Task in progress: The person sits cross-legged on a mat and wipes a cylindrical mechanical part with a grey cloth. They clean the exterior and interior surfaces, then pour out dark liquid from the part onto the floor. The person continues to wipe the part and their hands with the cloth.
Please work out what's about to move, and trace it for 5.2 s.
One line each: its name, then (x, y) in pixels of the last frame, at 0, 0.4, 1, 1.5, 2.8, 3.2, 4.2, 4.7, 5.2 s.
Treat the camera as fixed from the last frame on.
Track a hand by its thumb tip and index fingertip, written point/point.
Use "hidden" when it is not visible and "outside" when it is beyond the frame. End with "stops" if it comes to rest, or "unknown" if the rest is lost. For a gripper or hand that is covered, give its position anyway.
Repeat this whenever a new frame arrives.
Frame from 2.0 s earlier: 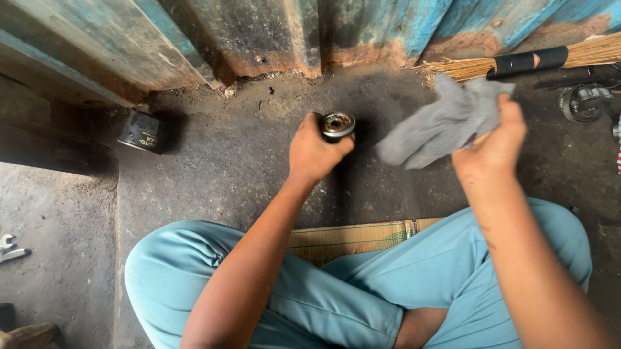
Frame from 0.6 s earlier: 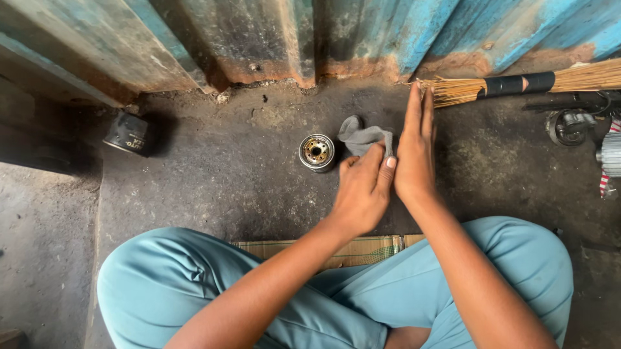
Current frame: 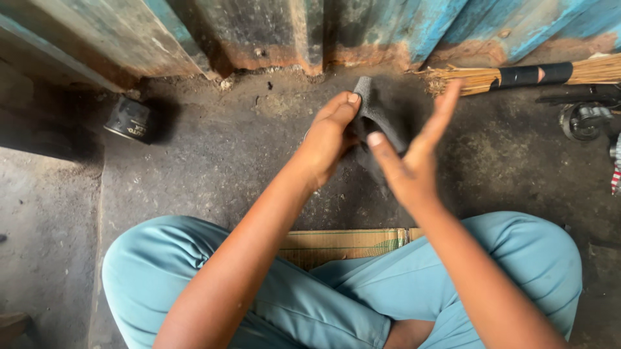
grey cloth: (380, 121) (386, 150) (390, 151) (405, 162) (399, 145) (401, 131) (379, 140) (400, 143) (405, 150)
left hand: (354, 101)/(365, 109) (381, 129)/(387, 140) (378, 132)/(387, 154) (406, 156)/(390, 179) (394, 141)/(388, 131) (405, 158)/(399, 145) (380, 145)/(383, 143) (395, 151)/(400, 147) (407, 156)/(407, 154)
right hand: (374, 138)/(457, 90) (401, 116)/(489, 74) (383, 127)/(433, 87) (384, 124)/(459, 77) (400, 114)/(469, 70) (428, 113)/(451, 70) (392, 131)/(446, 73) (399, 137)/(450, 77) (389, 143)/(419, 104)

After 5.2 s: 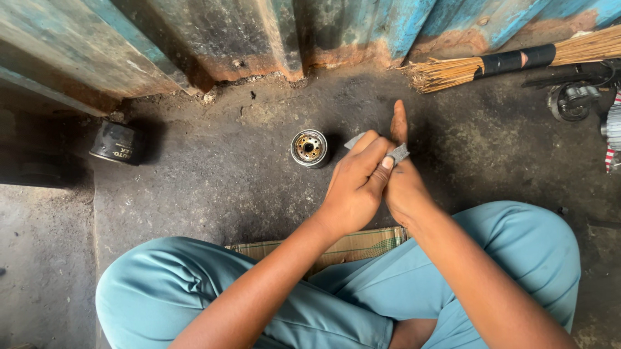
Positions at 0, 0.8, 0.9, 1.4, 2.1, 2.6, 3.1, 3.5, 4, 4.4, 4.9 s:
black cylindrical oil filter: (310, 148) (310, 148) (310, 148) (310, 148) (310, 148) (310, 148) (310, 148) (310, 148) (310, 148) (315, 150) (366, 143)
grey cloth: (390, 152) (372, 160) (372, 144) (385, 159) (374, 152) (389, 178) (369, 156) (379, 163) (402, 152) (430, 150) (407, 136)
left hand: (392, 158)/(392, 156) (364, 143)/(368, 145) (367, 143)/(372, 141) (398, 178)/(398, 178) (390, 180)/(398, 167) (376, 174)/(380, 175) (395, 190)/(400, 177) (363, 161)/(362, 162) (317, 143)/(298, 115) (317, 176)/(311, 130) (358, 175)/(356, 116)
right hand: (375, 145)/(403, 104) (383, 109)/(457, 63) (382, 109)/(451, 63) (396, 115)/(469, 72) (382, 128)/(467, 79) (391, 112)/(475, 66) (352, 137)/(370, 92) (400, 131)/(369, 121) (434, 119)/(422, 121) (449, 108)/(447, 105) (434, 109)/(414, 111)

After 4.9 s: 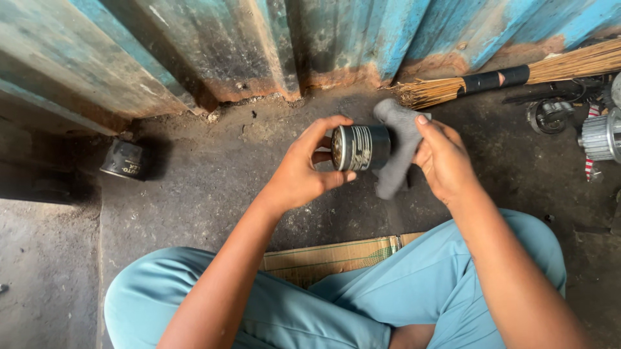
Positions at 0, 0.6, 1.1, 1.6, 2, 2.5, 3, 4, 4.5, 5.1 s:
black cylindrical oil filter: (361, 147) (342, 140) (348, 126) (347, 124) (356, 157) (359, 161) (367, 160) (344, 160) (343, 151) (340, 152)
grey cloth: (400, 143) (358, 132) (446, 118) (389, 142) (377, 180) (384, 180) (393, 178) (393, 160) (397, 157) (371, 162)
left hand: (355, 178)/(351, 124) (355, 156)/(332, 127) (346, 156)/(331, 105) (345, 154)/(330, 107) (355, 190)/(359, 132) (368, 185)/(351, 129) (339, 149)/(361, 158) (322, 146)/(335, 157) (355, 159)/(333, 139) (359, 163)/(334, 132)
right hand: (422, 119)/(405, 121) (379, 150)/(365, 146) (489, 110)/(484, 108) (401, 147)/(396, 121) (389, 156)/(385, 133) (394, 133)/(366, 136) (408, 124)/(388, 135) (395, 142)/(401, 106) (418, 125)/(432, 131) (374, 167)/(367, 151)

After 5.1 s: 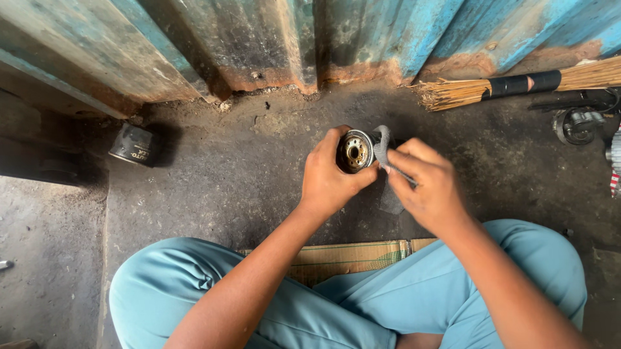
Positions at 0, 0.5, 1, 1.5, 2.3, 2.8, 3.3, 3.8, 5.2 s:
black cylindrical oil filter: (356, 152) (378, 165) (353, 138) (377, 168) (351, 140) (348, 147) (358, 154) (355, 141) (378, 152)
grey cloth: (388, 165) (377, 137) (372, 122) (372, 135) (376, 127) (364, 128) (364, 127) (366, 126) (386, 124)
left hand: (375, 165)/(351, 131) (383, 188)/(364, 149) (373, 159)/(339, 117) (376, 195)/(366, 149) (365, 157)/(341, 134) (357, 152)/(337, 142) (367, 173)/(351, 143) (368, 150)/(352, 147) (367, 151)/(363, 159)
right hand: (391, 170)/(385, 153) (401, 162)/(385, 140) (396, 170)/(378, 145) (411, 161)/(387, 139) (396, 167)/(368, 142) (382, 162)/(365, 139) (386, 155)/(366, 140) (386, 147)/(372, 138) (402, 135)/(391, 128)

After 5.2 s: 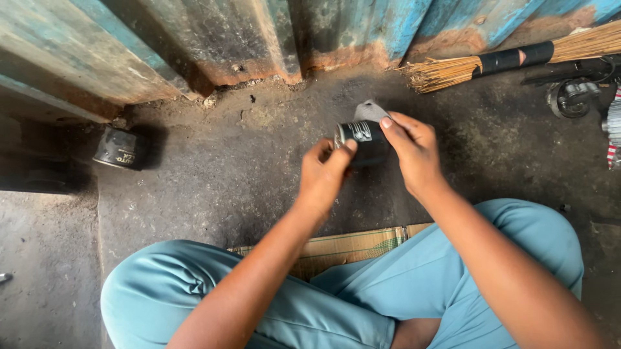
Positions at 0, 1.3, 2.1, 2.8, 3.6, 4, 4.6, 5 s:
black cylindrical oil filter: (363, 142) (332, 130) (355, 134) (356, 157) (358, 157) (357, 157) (351, 146) (344, 134)
grey cloth: (370, 112) (345, 116) (373, 109) (372, 134) (379, 147) (381, 161) (381, 163) (381, 145)
left hand: (351, 141)/(349, 149) (338, 133)/(329, 134) (350, 170)/(342, 128) (344, 173)/(342, 126) (343, 178)/(344, 130) (345, 177)/(346, 128) (349, 172)/(340, 122) (348, 165)/(330, 115)
right hand: (386, 123)/(375, 116) (360, 142)/(353, 130) (392, 117)/(373, 116) (379, 135)/(367, 135) (375, 144)/(361, 133) (376, 143)/(369, 132) (384, 129)/(379, 125) (408, 125)/(405, 121)

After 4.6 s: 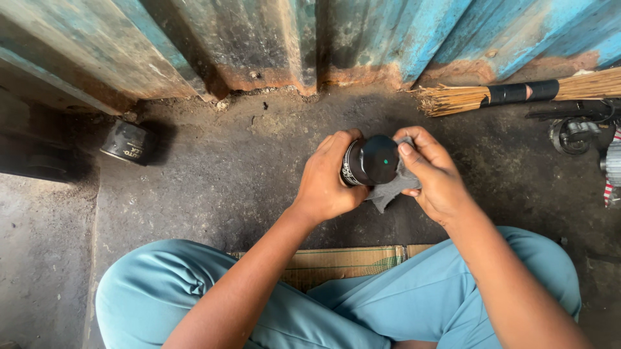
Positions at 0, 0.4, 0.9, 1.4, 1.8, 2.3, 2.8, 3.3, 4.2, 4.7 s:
black cylindrical oil filter: (370, 162) (363, 150) (345, 140) (346, 149) (344, 153) (358, 159) (347, 139) (358, 143) (357, 154) (359, 175)
grey cloth: (396, 181) (397, 163) (377, 157) (386, 146) (369, 147) (389, 141) (410, 153) (427, 144) (404, 160) (377, 153)
left hand: (364, 187)/(361, 138) (364, 180)/(351, 130) (341, 163)/(331, 120) (342, 166)/(334, 127) (356, 169)/(338, 128) (351, 180)/(352, 135) (357, 179)/(352, 128) (363, 181)/(356, 128) (363, 184)/(345, 156) (363, 209)/(350, 177)
right hand: (402, 148)/(397, 143) (426, 147)/(423, 142) (387, 183)/(385, 172) (389, 168)/(390, 161) (365, 182)/(363, 176) (416, 140)/(402, 137) (450, 136)/(431, 119) (478, 129)/(461, 118) (409, 160)/(404, 150) (380, 177)/(375, 151)

